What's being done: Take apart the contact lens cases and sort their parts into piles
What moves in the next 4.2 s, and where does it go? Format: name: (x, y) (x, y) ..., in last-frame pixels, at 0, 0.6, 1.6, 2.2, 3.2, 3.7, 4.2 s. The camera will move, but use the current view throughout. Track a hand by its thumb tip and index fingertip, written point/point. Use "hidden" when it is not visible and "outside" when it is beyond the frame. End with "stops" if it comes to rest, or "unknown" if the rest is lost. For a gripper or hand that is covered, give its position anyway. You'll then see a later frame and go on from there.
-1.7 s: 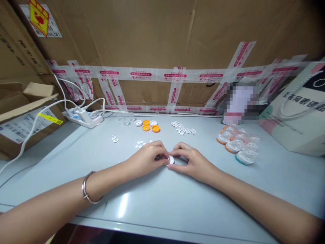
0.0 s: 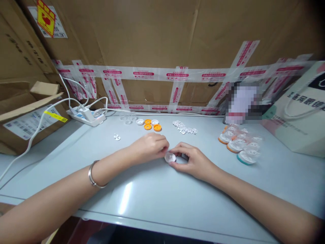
white round cap: (170, 157) (171, 158) (172, 152) (138, 123) (140, 127) stops
small white gear disc: hidden hidden hidden (170, 159) hidden hidden (116, 136)
left hand: (165, 147)/(163, 149) (115, 126)/(111, 127) (167, 156)/(170, 150) (136, 125)/(137, 127) (163, 150)/(167, 154) (107, 126)/(110, 127) (111, 132)/(114, 134)
right hand: (172, 163)/(168, 157) (174, 164)/(169, 157) (173, 159)/(171, 149) (177, 148)/(175, 139) (182, 150)/(176, 148) (246, 137)/(259, 133) unknown

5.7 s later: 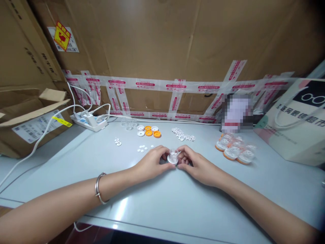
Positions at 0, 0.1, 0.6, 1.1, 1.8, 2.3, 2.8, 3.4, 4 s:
clear plastic case cover: (174, 155) (174, 155) (179, 152) (184, 145) (180, 147) stops
white lattice lens basket: hidden hidden hidden (173, 160) (174, 161) (179, 150) (174, 152) (171, 155) (174, 160)
left hand: (176, 167)/(173, 158) (175, 166)/(173, 158) (177, 169)/(174, 165) (174, 170)/(177, 157) (176, 173)/(175, 163) (175, 173)/(177, 156) (172, 157)/(175, 152) (171, 158)/(175, 153) (170, 160)/(172, 161)
right hand: (178, 165)/(176, 156) (176, 165)/(175, 155) (173, 155)/(177, 151) (179, 148)/(183, 144) (174, 164)/(173, 162) (177, 153)/(177, 149) (174, 156)/(175, 153) (175, 156)/(171, 153) (174, 158)/(172, 158)

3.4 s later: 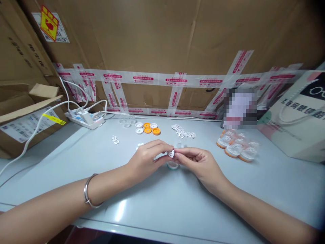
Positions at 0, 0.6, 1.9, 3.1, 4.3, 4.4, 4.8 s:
white lattice lens basket: (172, 154) (174, 159) (164, 143) (176, 161) (175, 154) (175, 154) (202, 138)
left hand: (171, 157)/(175, 152) (170, 159)/(173, 160) (165, 145)/(169, 143) (170, 161)/(173, 163) (171, 153)/(167, 155) (172, 154)/(168, 155) (176, 145)/(177, 138)
right hand: (176, 155)/(171, 152) (174, 158)/(172, 157) (192, 138)/(195, 136) (176, 154)/(178, 162) (176, 156)/(169, 155) (175, 155)/(170, 156) (193, 140)/(191, 143)

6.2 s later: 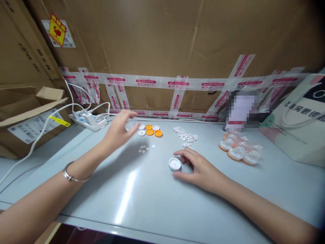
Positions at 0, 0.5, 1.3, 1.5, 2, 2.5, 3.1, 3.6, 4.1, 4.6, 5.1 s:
teal lens case cap: (175, 166) (172, 165) (169, 165) (169, 164) (168, 164) (170, 168) (171, 170) (172, 167) stops
white round inner tray: (175, 163) (172, 162) (176, 158) (182, 158) (177, 152) stops
left hand: (139, 127)/(139, 119) (175, 174)/(169, 162) (173, 172)/(172, 163) (171, 171)/(173, 162) (171, 174)/(173, 157) (172, 175)/(174, 164) (169, 170)/(170, 171) (166, 168)/(165, 171) (137, 143)/(138, 146) (167, 164)/(168, 155) (173, 173)/(172, 164)
right hand: (176, 172)/(175, 157) (172, 169)/(171, 163) (175, 161)/(175, 157) (182, 162)/(181, 154) (179, 156)/(177, 152) (175, 169)/(172, 171) (172, 176)/(171, 173) (174, 173)/(172, 173) (175, 172)/(173, 170) (174, 172)/(173, 169) (175, 167)/(174, 168)

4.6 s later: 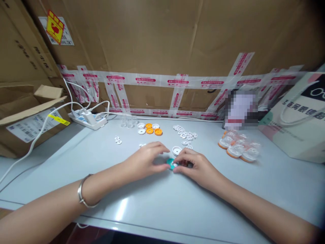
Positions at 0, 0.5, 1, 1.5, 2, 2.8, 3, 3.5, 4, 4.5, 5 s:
tiny white gear: (175, 164) (174, 163) (163, 153) (153, 144) hidden hidden hidden hidden hidden (153, 144) (153, 144)
left hand: (167, 161)/(168, 152) (173, 170)/(172, 161) (175, 169)/(176, 159) (152, 145)/(153, 147) (157, 149)/(159, 150) (168, 161)/(164, 164) (167, 162)/(161, 166) (169, 162)/(163, 165) (164, 152)/(162, 154) (111, 128)/(109, 131) (116, 121)/(115, 124)
right hand: (174, 169)/(173, 166) (174, 165)/(173, 165) (175, 163)/(177, 164) (175, 165)/(174, 159) (173, 169)/(171, 162) stops

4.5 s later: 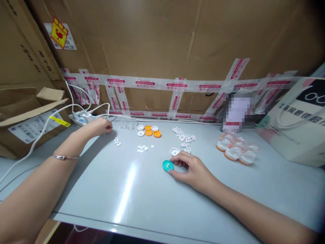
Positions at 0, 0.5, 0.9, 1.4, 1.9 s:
teal lens case cap: (168, 165) (168, 166) (175, 152) (167, 133) (163, 132)
left hand: (111, 130)/(109, 133) (116, 123)/(115, 126) (165, 165)/(166, 157) (166, 169)/(169, 169) (167, 170)/(169, 171)
right hand: (172, 170)/(170, 166) (173, 171)/(171, 165) (178, 157)/(177, 150) (167, 134)/(169, 132) (168, 131)/(170, 129)

